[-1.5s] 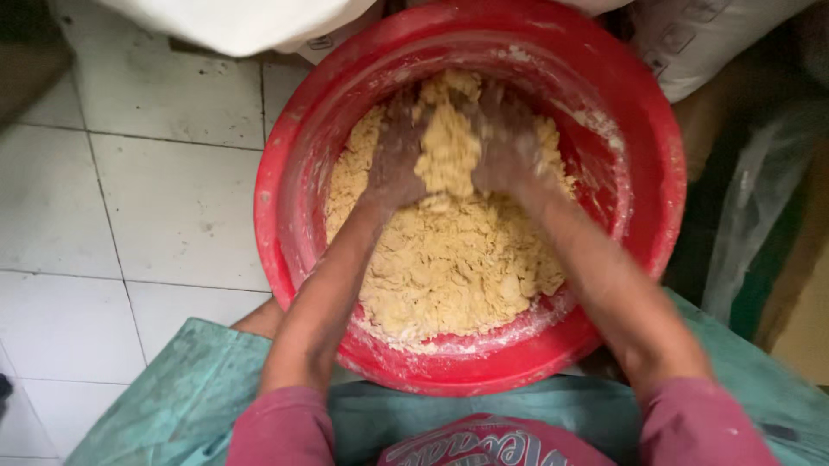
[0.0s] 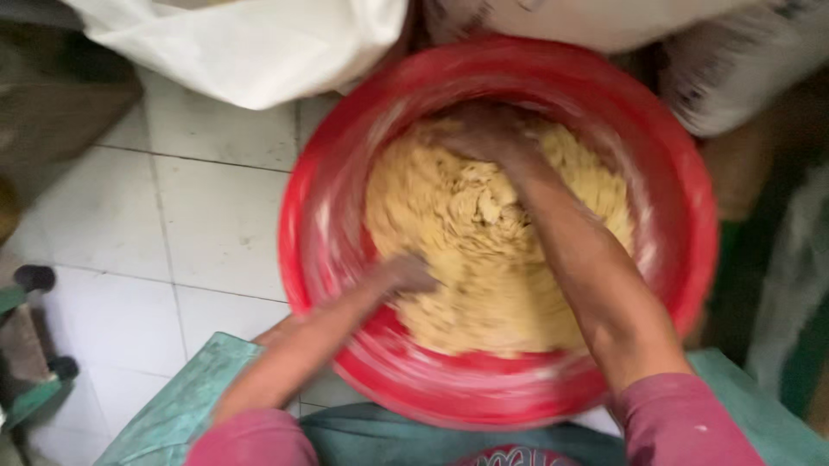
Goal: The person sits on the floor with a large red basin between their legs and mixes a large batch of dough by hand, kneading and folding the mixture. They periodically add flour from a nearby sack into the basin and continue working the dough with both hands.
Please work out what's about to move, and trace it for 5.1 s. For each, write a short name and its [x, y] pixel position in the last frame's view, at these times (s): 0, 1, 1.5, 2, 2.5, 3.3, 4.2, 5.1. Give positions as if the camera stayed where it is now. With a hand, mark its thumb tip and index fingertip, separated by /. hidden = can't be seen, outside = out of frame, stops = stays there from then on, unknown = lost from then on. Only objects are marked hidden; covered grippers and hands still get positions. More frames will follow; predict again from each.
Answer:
large mass of crumbly yellow dough: [492, 239] [514, 242] [504, 228] [482, 234] [483, 233] [486, 240] [483, 240] [487, 247]
left hand: [446, 288]/[429, 277] [521, 172]/[522, 125] [572, 176]/[548, 125] [403, 219]/[388, 185] [426, 147]/[418, 127] [422, 147]/[441, 151] [429, 114]/[417, 111] [485, 223]/[483, 223]
right hand: [420, 144]/[425, 122] [584, 283]/[606, 265] [573, 178]/[561, 170] [435, 283]/[467, 217] [555, 174]/[545, 166] [487, 223]/[490, 214] [589, 141]/[565, 134] [561, 219]/[557, 190]

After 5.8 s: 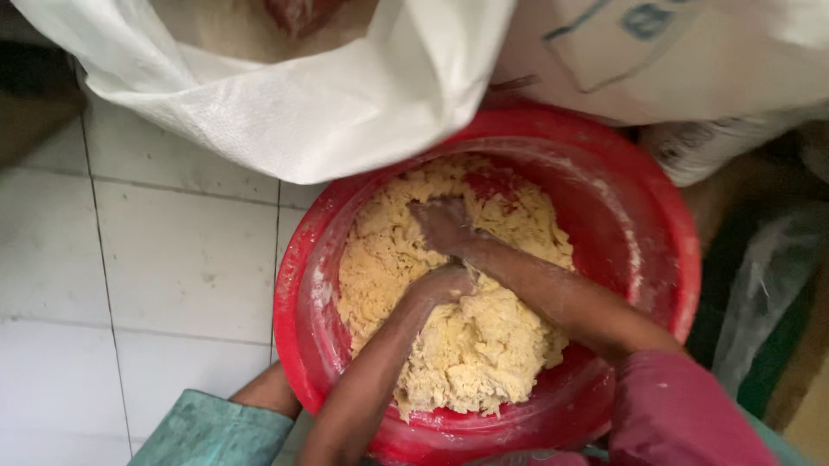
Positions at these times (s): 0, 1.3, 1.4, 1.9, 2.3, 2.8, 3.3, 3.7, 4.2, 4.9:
large red plastic basin: [487, 285] [487, 285] [487, 285] [487, 285] [487, 285] [487, 285] [487, 285] [484, 268] [499, 277] [477, 274]
large mass of crumbly yellow dough: [456, 291] [452, 292] [457, 299] [466, 301] [466, 283] [464, 268] [470, 270] [464, 269] [487, 260] [484, 280]
left hand: [481, 286]/[480, 286] [361, 201]/[370, 190] [383, 207]/[396, 195] [439, 406]/[477, 334] [470, 266]/[457, 190] [404, 239]/[422, 231] [460, 212]/[432, 160] [411, 277]/[390, 245] [482, 347]/[459, 352] [493, 205]/[475, 157]
right hand: [429, 226]/[407, 192] [408, 181]/[403, 182] [416, 237]/[409, 206] [505, 381]/[516, 306] [498, 247]/[513, 195] [510, 281]/[501, 268] [565, 324]/[567, 301] [569, 213]/[571, 223] [360, 241]/[390, 192] [556, 331]/[596, 305]

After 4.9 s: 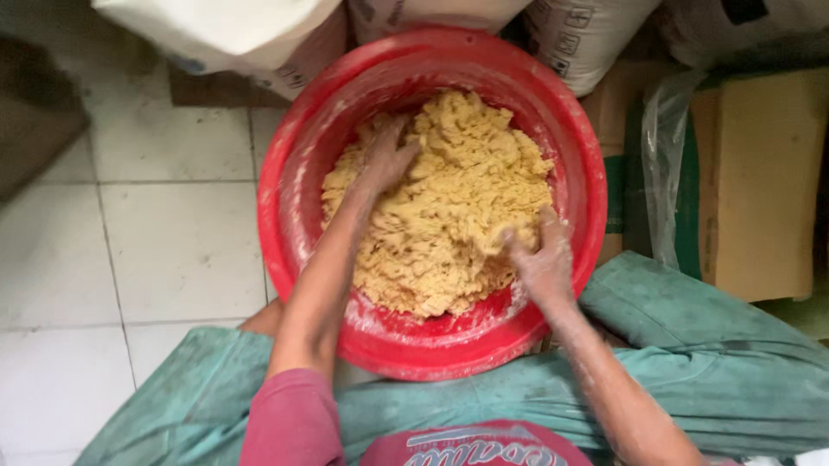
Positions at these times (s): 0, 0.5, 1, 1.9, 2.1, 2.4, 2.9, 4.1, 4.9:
large mass of crumbly yellow dough: [438, 205] [438, 211] [440, 208] [438, 202] [434, 202] [423, 205] [420, 208] [431, 216] [431, 245]
left hand: [428, 135]/[407, 103] [444, 115]/[427, 111] [354, 194]/[347, 180] [389, 137]/[367, 124] [386, 117]/[380, 107] [381, 112]/[380, 106] [419, 197]/[408, 193] [421, 166]/[422, 163] [432, 190]/[429, 184]
right hand: [506, 232]/[538, 206] [441, 174]/[488, 143] [396, 243]/[410, 198] [526, 149]/[486, 148] [514, 136]/[473, 138] [455, 157]/[434, 174] [476, 180]/[475, 172] [473, 190]/[467, 191] [443, 233]/[437, 242]

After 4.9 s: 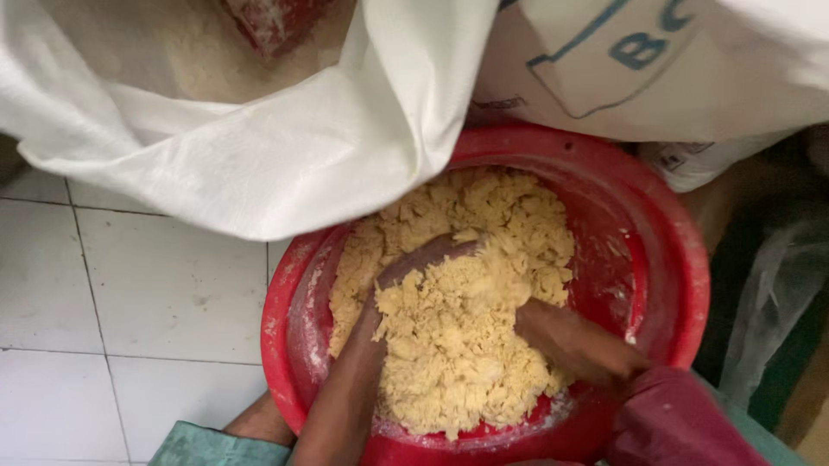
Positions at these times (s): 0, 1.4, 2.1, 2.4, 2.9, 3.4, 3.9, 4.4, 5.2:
small lump of yellow dough: hidden hidden hidden hidden [552, 221] [384, 202] [591, 185] [389, 186] [593, 349]
left hand: [473, 263]/[468, 239] [416, 169]/[419, 154] [469, 222]/[470, 212] [465, 227]/[466, 217] [475, 224]/[474, 212] [454, 209]/[448, 194] [470, 296]/[433, 239] [474, 284]/[439, 231] [485, 286]/[460, 231]
right hand: [471, 287]/[461, 289] [479, 203]/[479, 187] [557, 211]/[530, 207] [362, 227]/[415, 168] [555, 193]/[560, 192] [368, 213]/[407, 168] [549, 185]/[608, 160] [412, 203]/[359, 180] [594, 369]/[588, 332]

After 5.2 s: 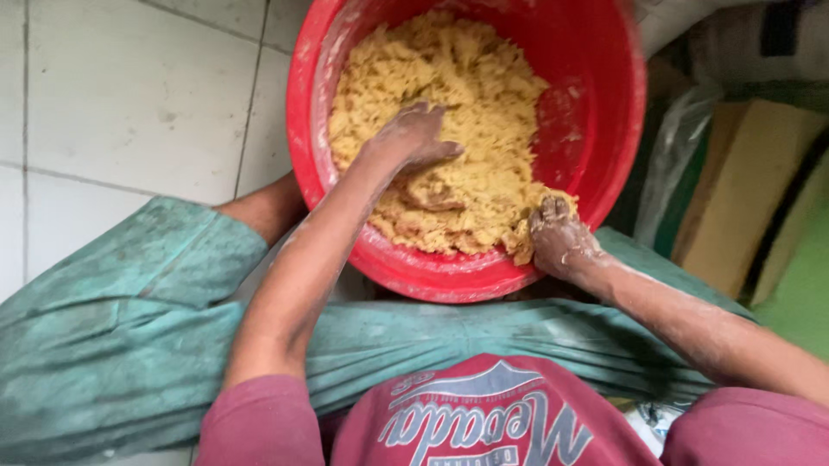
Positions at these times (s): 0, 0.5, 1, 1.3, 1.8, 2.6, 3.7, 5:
small lump of yellow dough: [540, 220] [429, 265] [314, 107] outside [554, 32] [309, 135] [587, 117] [567, 63]
left hand: [459, 149]/[439, 105] [458, 123]/[441, 85] [520, 68]/[511, 15] outside [440, 222]/[440, 152] [429, 239]/[431, 184] [447, 214]/[456, 145] [441, 163]/[434, 110]
right hand: [539, 237]/[536, 206] [433, 275]/[428, 263] [322, 125]/[323, 111] outside [577, 12]/[591, 19] [322, 150]/[300, 140] [577, 117]/[587, 120] [579, 66]/[554, 51]

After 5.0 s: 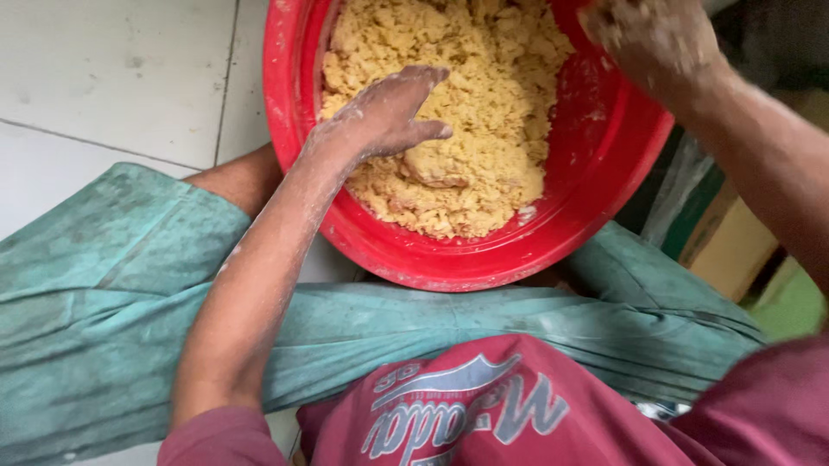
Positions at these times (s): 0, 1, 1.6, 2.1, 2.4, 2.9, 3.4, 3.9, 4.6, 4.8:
small lump of yellow dough: [604, 23] [515, 236] [343, 179] [307, 151] [367, 237] outside outside outside outside hidden
left hand: [446, 134]/[443, 69] [461, 120]/[460, 50] [498, 61]/outside outside outside outside [419, 147]/[379, 86] [412, 144]/[374, 85] [408, 142]/[372, 87] [385, 72]/[331, 29]
right hand: [616, 28]/[590, 7] [532, 243]/[506, 232] [345, 172]/[337, 150] [321, 153]/[314, 159] [375, 238]/[355, 228] outside outside outside outside [536, 43]/[544, 32]

